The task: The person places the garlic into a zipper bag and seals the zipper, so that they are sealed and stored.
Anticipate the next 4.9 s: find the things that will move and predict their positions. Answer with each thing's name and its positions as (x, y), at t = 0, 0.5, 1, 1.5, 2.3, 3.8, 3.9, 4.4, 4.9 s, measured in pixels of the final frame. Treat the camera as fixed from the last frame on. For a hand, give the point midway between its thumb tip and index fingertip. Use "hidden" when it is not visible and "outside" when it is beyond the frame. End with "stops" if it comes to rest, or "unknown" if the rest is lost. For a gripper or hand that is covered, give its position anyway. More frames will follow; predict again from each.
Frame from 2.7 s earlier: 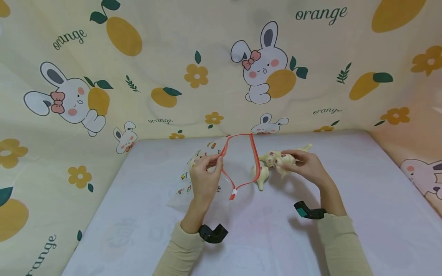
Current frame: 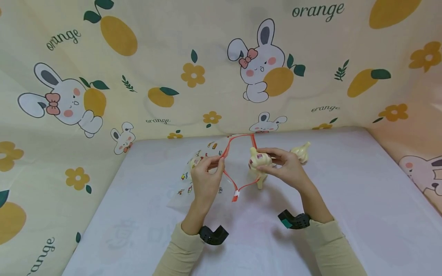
garlic bulb: (260, 162) (259, 164) (256, 165) (221, 177) stops
right hand: (263, 159) (260, 161) (257, 163) (258, 162) (274, 154) (312, 152) (312, 152) (310, 150) (306, 151)

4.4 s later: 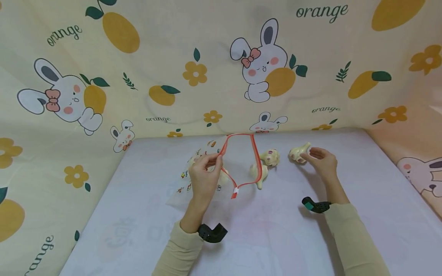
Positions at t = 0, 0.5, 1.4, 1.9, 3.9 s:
garlic bulb: (298, 154) (298, 154) (299, 155) (297, 154) (288, 146)
right hand: (310, 151) (306, 151) (305, 154) (304, 152) (293, 146)

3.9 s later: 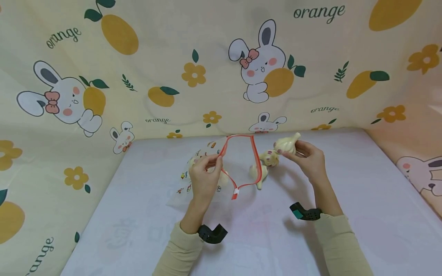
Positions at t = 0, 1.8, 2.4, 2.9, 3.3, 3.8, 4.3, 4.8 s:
garlic bulb: (286, 146) (276, 147) (270, 150) (265, 152) (262, 154) (258, 157) (254, 160) (251, 164)
right hand: (292, 146) (282, 147) (276, 151) (272, 153) (270, 155) (266, 158) (262, 161) (258, 162)

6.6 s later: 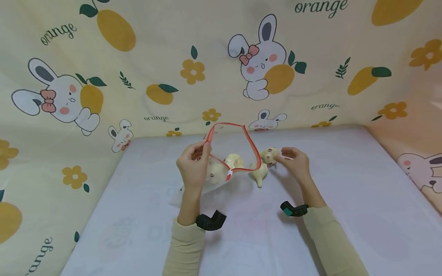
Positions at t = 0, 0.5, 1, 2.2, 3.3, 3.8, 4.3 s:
garlic bulb: (270, 156) (270, 156) (271, 156) (272, 156) (272, 149) (272, 147) (273, 144)
right hand: (282, 153) (279, 151) (277, 151) (276, 153) (276, 148) (277, 146) (278, 142)

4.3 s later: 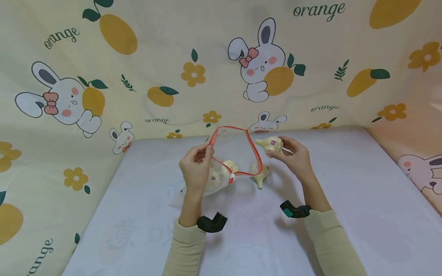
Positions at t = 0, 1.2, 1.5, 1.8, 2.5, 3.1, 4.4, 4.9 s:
garlic bulb: (273, 145) (272, 141) (271, 142) (265, 144) (257, 149) (251, 151) (233, 157) (233, 157)
right hand: (277, 144) (278, 141) (276, 141) (271, 144) (264, 150) (257, 152) (275, 147) (273, 151)

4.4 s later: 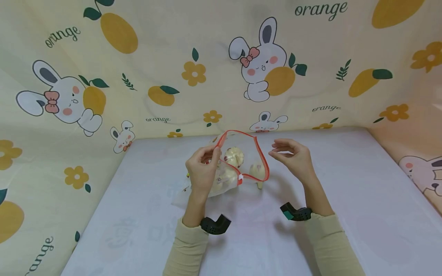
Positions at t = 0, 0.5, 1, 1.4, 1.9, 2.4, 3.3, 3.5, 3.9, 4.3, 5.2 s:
garlic bulb: (258, 172) (258, 172) (258, 172) (258, 172) (258, 172) (258, 172) (259, 172) (259, 172) (260, 171) (261, 169) (265, 164)
left hand: (223, 147) (222, 147) (220, 146) (217, 145) stops
right hand: (275, 147) (274, 151) (272, 159) (271, 164) (269, 168) (267, 169) (267, 170) (267, 170) (268, 170) (269, 167) (273, 163)

